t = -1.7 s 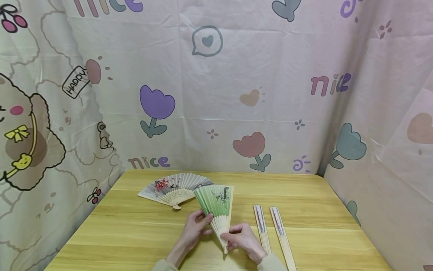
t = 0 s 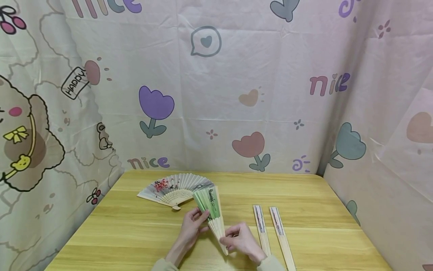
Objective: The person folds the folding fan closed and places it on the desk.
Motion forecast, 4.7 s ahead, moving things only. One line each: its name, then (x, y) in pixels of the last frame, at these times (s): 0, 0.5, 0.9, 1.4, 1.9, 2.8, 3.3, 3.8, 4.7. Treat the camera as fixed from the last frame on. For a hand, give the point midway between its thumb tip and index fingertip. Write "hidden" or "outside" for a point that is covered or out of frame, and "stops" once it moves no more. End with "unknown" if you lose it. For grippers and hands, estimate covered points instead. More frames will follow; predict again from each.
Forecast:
green folding fan: (214, 216) (213, 218) (213, 220) (213, 221) (213, 223) (213, 224) (213, 225) (218, 225) (230, 227)
left hand: (204, 212) (202, 211) (202, 211) (203, 212) (204, 212) (205, 213) (206, 213) (209, 214) (221, 208)
right hand: (216, 243) (215, 247) (215, 248) (214, 249) (214, 251) (215, 252) (214, 245) (217, 247) (231, 249)

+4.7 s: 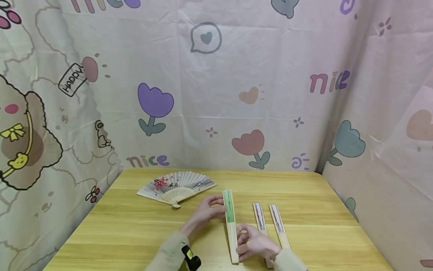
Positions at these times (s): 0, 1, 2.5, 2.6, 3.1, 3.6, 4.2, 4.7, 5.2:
green folding fan: (231, 225) (239, 230) (243, 232) stops
left hand: (222, 206) (229, 207) (234, 212) (233, 212) (234, 211) (231, 205) (221, 199) (206, 196) (183, 193)
right hand: (231, 247) (240, 251) (245, 252) (245, 252) (245, 251) (243, 240) (232, 224) (223, 215) (215, 207)

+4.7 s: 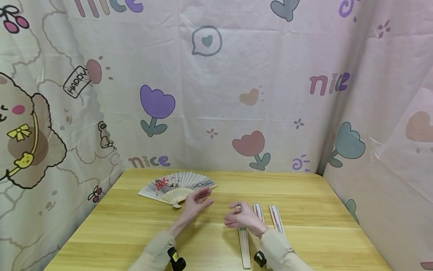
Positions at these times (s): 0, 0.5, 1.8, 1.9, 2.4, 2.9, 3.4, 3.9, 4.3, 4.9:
white folding fan with red blossoms: (177, 187) (177, 187) (177, 187) (177, 187) (177, 188) (178, 188) (179, 187) (178, 184) (178, 184) (183, 180)
left hand: (206, 196) (183, 193) (149, 195) (150, 195) (149, 196) (148, 197) (146, 198) (147, 196) (151, 194) (158, 192)
right hand: (223, 215) (215, 208) (188, 202) (186, 201) (184, 197) (185, 197) (186, 196) (186, 195) (186, 195) (190, 193)

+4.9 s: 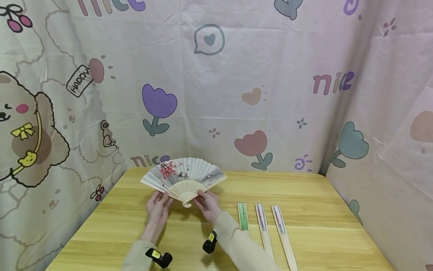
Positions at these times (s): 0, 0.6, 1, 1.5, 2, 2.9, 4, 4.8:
white folding fan with red blossoms: (185, 180) (192, 177) (198, 175) (209, 175) (219, 178) (227, 182) stops
left hand: (160, 192) (167, 191) (171, 190) (182, 191) (191, 192) (196, 194) stops
right hand: (192, 193) (202, 194) (210, 195) (222, 200) (228, 201) (236, 205) stops

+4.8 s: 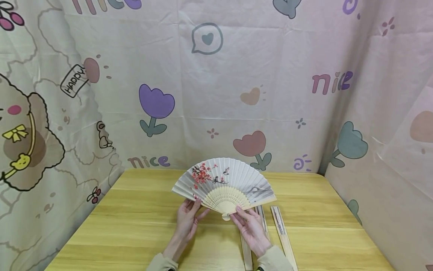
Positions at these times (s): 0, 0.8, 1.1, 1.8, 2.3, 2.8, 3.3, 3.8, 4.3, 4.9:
white folding fan with red blossoms: (225, 187) (225, 189) (224, 189) (223, 190) (222, 192) (222, 192) (224, 193) stops
left hand: (194, 197) (195, 198) (195, 198) (196, 199) (198, 200) (198, 201) (201, 201) (202, 203) stops

